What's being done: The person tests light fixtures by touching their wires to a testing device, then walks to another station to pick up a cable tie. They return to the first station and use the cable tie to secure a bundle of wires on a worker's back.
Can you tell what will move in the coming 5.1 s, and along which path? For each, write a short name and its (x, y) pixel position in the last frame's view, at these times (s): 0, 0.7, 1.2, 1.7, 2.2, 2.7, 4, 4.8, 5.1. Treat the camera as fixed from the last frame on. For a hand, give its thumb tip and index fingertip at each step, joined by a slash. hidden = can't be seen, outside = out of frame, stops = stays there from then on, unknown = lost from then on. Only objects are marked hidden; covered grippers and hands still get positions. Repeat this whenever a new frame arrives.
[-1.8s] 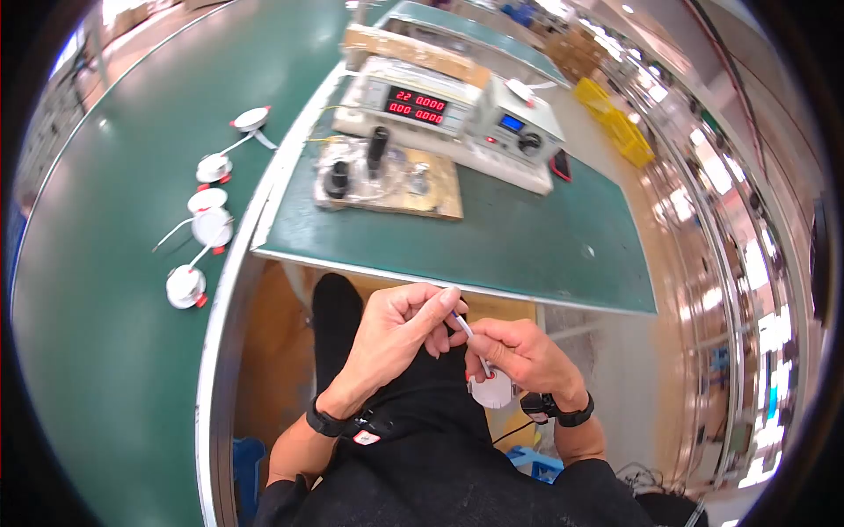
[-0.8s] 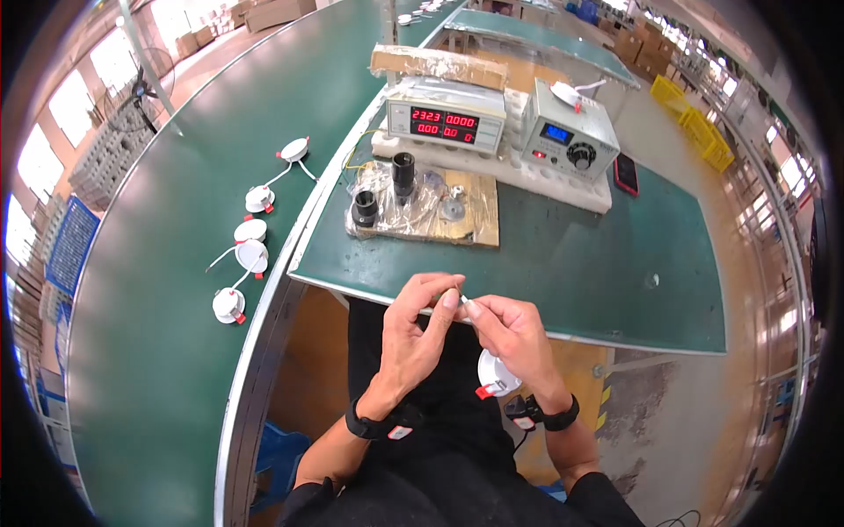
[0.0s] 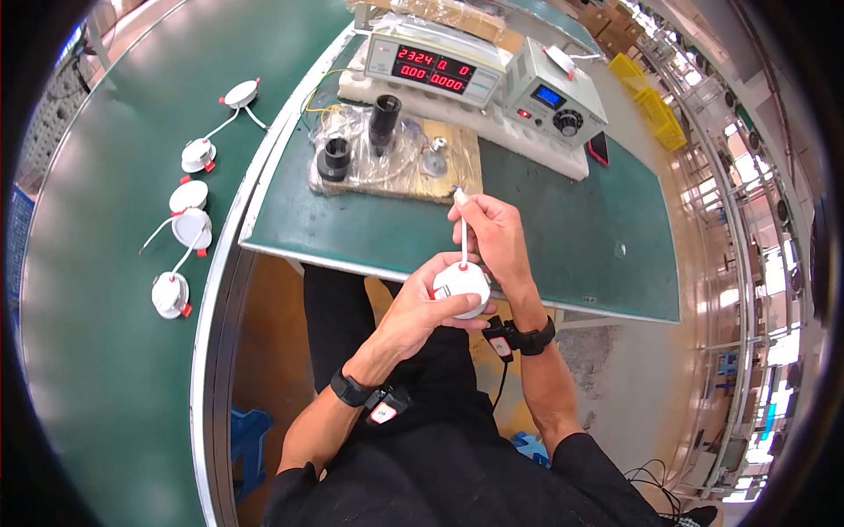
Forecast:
white round downlight with red clips: (462, 290) (476, 224) (481, 221) (474, 219) (470, 222) (472, 220) (471, 216) stops
left hand: (480, 298)/(478, 262) (492, 224)/(491, 207) (492, 214)/(492, 201) (486, 212)/(485, 197) (492, 217)/(489, 200) (491, 218)/(493, 203) (487, 208)/(488, 197) stops
right hand: (463, 198)/(456, 220) (452, 160)/(455, 181) (453, 161)/(455, 182) (452, 156)/(453, 177) (451, 155)/(452, 178) (454, 158)/(453, 177) (451, 152)/(451, 175) stops

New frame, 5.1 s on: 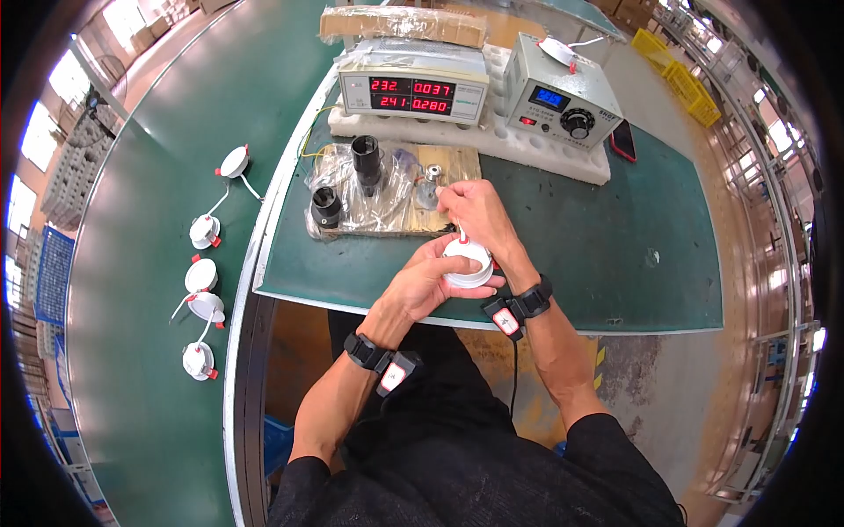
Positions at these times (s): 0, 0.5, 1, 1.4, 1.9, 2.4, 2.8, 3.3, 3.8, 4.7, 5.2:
white round downlight with red clips: (467, 263) (467, 261) (466, 258) (466, 255) (465, 253) (464, 251) (464, 249) (465, 245) (462, 244) (463, 241) (451, 265)
left hand: (476, 264)/(485, 244) (463, 241)/(482, 246) (473, 259)/(482, 239) (473, 252)/(483, 236) (472, 252)/(482, 235) (464, 244)/(481, 228) (469, 250)/(478, 233) (464, 232)/(479, 227) (455, 217)/(481, 225) (457, 226)/(474, 219) (441, 254)/(457, 246)
right hand: (442, 192)/(447, 214) (443, 190)/(447, 212) (443, 189)/(446, 209) (443, 186)/(446, 207) (442, 184)/(445, 205) (443, 183)/(446, 204) (442, 181)/(445, 202) (441, 178)/(444, 200) (440, 175)/(443, 196) (440, 175)/(444, 196) (441, 187)/(446, 204)

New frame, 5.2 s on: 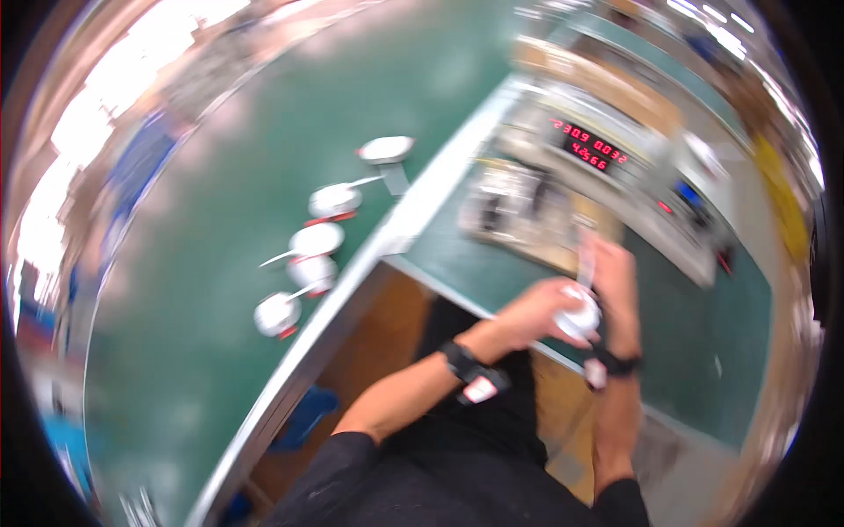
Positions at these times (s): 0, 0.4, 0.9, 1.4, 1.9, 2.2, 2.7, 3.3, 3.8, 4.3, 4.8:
white round downlight with red clips: (576, 314) (211, 411) (179, 437) stops
white round downlight with red clips: (277, 315) (277, 315) (282, 329) (526, 405) (559, 421) (556, 402) (564, 355) (577, 347) (583, 331) (578, 326) (578, 325)
left hand: (576, 301)/(588, 299) (196, 406)/(192, 409) (277, 357)/(252, 329) (494, 379)/(492, 357) (550, 340)/(563, 366) (560, 332)/(573, 323) (577, 348)/(588, 343) (584, 348)/(602, 326) (599, 332)/(611, 313) (602, 328)/(611, 313) (607, 327)/(614, 317)
right hand: (589, 243)/(585, 259) (541, 311)/(538, 330) (410, 363)/(411, 366) (533, 363)/(521, 352) (571, 378)/(552, 394) (579, 337)/(555, 361) (589, 270)/(571, 290) (581, 265)/(576, 291) (586, 258)/(586, 284) stops

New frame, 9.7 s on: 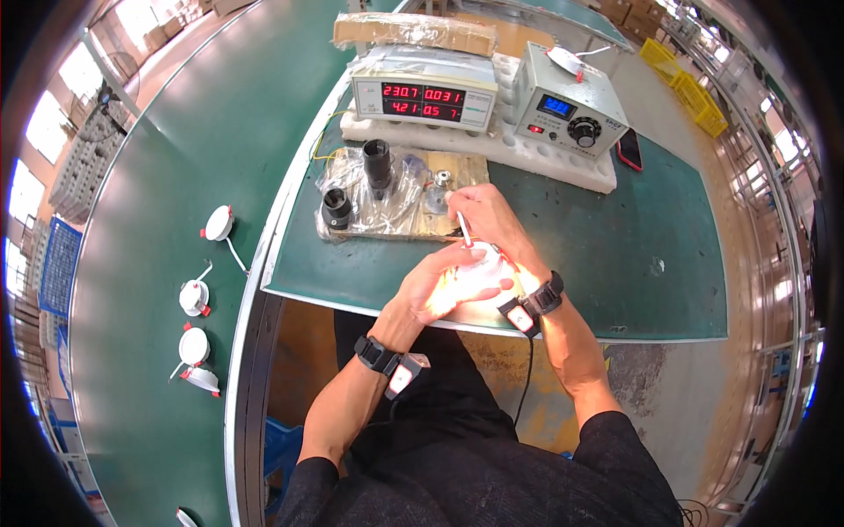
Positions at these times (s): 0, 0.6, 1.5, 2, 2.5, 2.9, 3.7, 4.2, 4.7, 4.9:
white round downlight with red clips: (477, 266) (335, 309) (192, 496) stops
white round downlight with red clips: (200, 379) (200, 379) (209, 396) (368, 356) (406, 381) (418, 370) (437, 365) (447, 378) (542, 359) (579, 374)
bunch of three white downlights: (200, 291) (200, 291) (200, 291) (200, 291) (200, 291) (200, 291) (193, 293) (202, 274) (379, 316) (539, 270)
left hand: (475, 252)/(494, 250) (321, 298)/(336, 293) (198, 403)/(186, 387) (367, 384)/(341, 339) (277, 313)/(297, 309) (221, 363)/(224, 332) (211, 306)/(213, 277) (232, 293)/(235, 277) (364, 246)/(361, 254) (544, 200)/(539, 217)
right hand: (453, 200)/(458, 221) (452, 195)/(458, 220) (340, 348)/(342, 353) (323, 301)/(314, 302) (334, 330)/(351, 355) (351, 316)/(362, 341) (388, 306)/(394, 330) (407, 324)/(410, 347) (573, 294)/(551, 315) (624, 309)/(600, 328)

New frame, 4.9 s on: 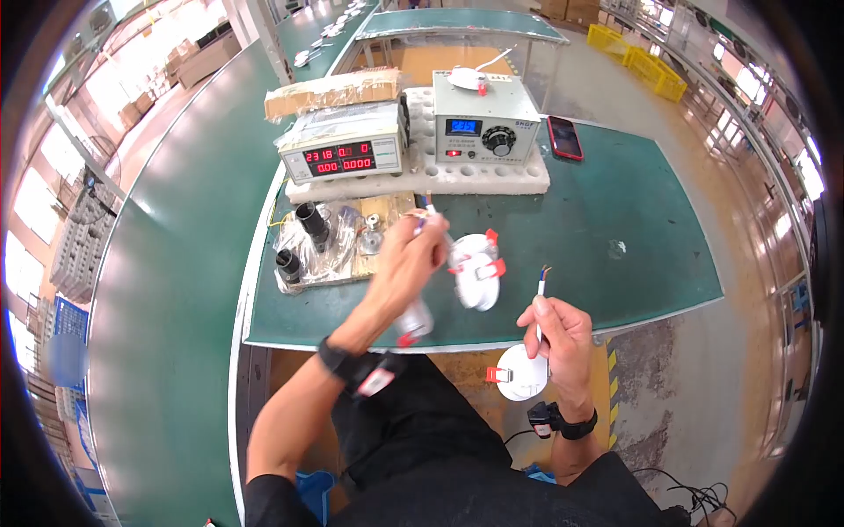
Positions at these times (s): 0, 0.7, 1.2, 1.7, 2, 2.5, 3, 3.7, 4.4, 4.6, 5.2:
white round downlight with red clips: (521, 373) (443, 353) (424, 403) (421, 370) (406, 363) (400, 297) (403, 288) stops
bunch of three white downlights: (462, 282) (519, 240) stops
left hand: (436, 219)/(440, 235) (425, 329)/(432, 312) (331, 298)/(359, 314) (412, 358)/(429, 324) (400, 367)/(425, 328) (403, 295)/(409, 275) (405, 285)/(416, 268) (406, 286)/(422, 277) (404, 276)/(419, 274) (408, 282)/(419, 276) (408, 286)/(420, 277)
right hand: (540, 300)/(521, 324) (443, 275)/(430, 297) (374, 340)/(377, 362) (408, 275)/(400, 305) (374, 277)/(379, 300) (371, 233)/(382, 256) (376, 234)/(385, 256) (380, 236)/(390, 259) stops

